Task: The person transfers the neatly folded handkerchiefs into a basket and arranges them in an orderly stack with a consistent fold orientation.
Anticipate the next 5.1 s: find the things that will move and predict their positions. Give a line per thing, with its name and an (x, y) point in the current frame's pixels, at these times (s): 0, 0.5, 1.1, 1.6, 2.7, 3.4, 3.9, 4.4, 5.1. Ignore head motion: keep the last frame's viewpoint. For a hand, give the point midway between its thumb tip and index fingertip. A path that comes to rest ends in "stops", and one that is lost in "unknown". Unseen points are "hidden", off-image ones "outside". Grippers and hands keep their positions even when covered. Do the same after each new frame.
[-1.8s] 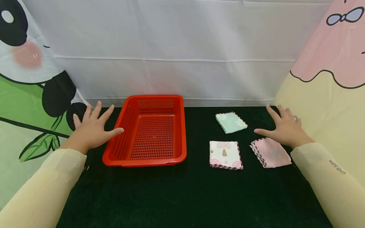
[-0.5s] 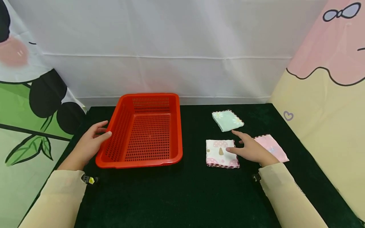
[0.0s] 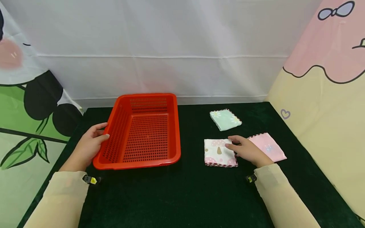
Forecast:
white patterned folded handkerchief: (220, 153) (220, 153) (219, 153) (219, 153) (217, 146) (207, 129) (192, 120) (177, 117) (157, 121)
right hand: (221, 140) (220, 141) (220, 140) (220, 141) (219, 137) (210, 121) (196, 111) (180, 108) (160, 111)

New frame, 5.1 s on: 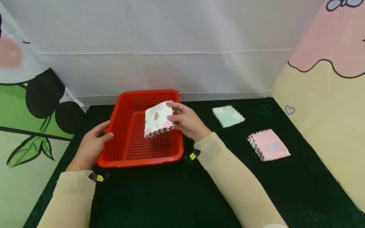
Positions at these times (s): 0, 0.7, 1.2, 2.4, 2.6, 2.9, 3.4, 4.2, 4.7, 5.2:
white patterned folded handkerchief: (159, 119) (138, 110) (135, 114) (141, 129) (143, 130) (146, 129) (152, 133) stops
right hand: (162, 109) (141, 100) (136, 104) (141, 116) (144, 117) (148, 115) (160, 109) (203, 112) (228, 115) (254, 127)

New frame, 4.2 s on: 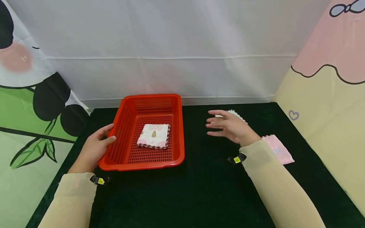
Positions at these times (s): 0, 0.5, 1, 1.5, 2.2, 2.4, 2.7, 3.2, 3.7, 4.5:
pink folded handkerchief: (277, 149) (277, 149) (277, 149) (277, 149) (277, 149) (277, 149) (277, 149) (273, 149) (273, 148) (271, 141)
right hand: (205, 116) (230, 120) (256, 132) (277, 137) (277, 139) (277, 139) (276, 140) (273, 142) (272, 142) (271, 136)

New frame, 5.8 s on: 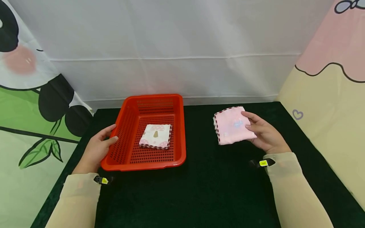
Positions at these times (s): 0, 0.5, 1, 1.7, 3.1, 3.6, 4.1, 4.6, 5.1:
pink folded handkerchief: (234, 125) (220, 123) (193, 120) (161, 112) (139, 119) (142, 123) (144, 131) (147, 132) (155, 135)
right hand: (238, 119) (223, 116) (197, 113) (164, 103) (139, 110) (140, 115) (142, 121) (151, 117) (158, 111)

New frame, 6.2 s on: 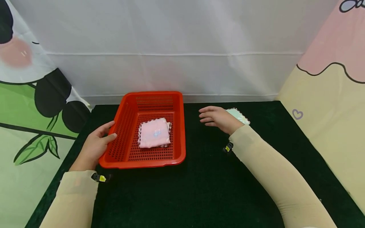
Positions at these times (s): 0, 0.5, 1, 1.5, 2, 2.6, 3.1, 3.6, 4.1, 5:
mint green folded handkerchief: (237, 116) (237, 116) (237, 116) (237, 116) (237, 116) (232, 118) (231, 118) (232, 119) (232, 117) (226, 112)
right hand: (195, 112) (216, 108) (230, 109) (238, 109) (239, 110) (232, 110) (233, 113) (232, 114) (233, 113) (228, 108)

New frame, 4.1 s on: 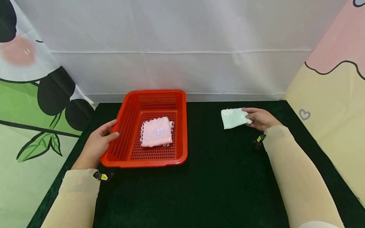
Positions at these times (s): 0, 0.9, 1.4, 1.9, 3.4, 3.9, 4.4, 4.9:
mint green folded handkerchief: (236, 118) (229, 113) (218, 113) (207, 115) (161, 106) (152, 108) (151, 108) (148, 115)
right hand: (237, 112) (232, 108) (224, 107) (213, 109) (166, 98) (156, 99) (154, 101) (150, 106)

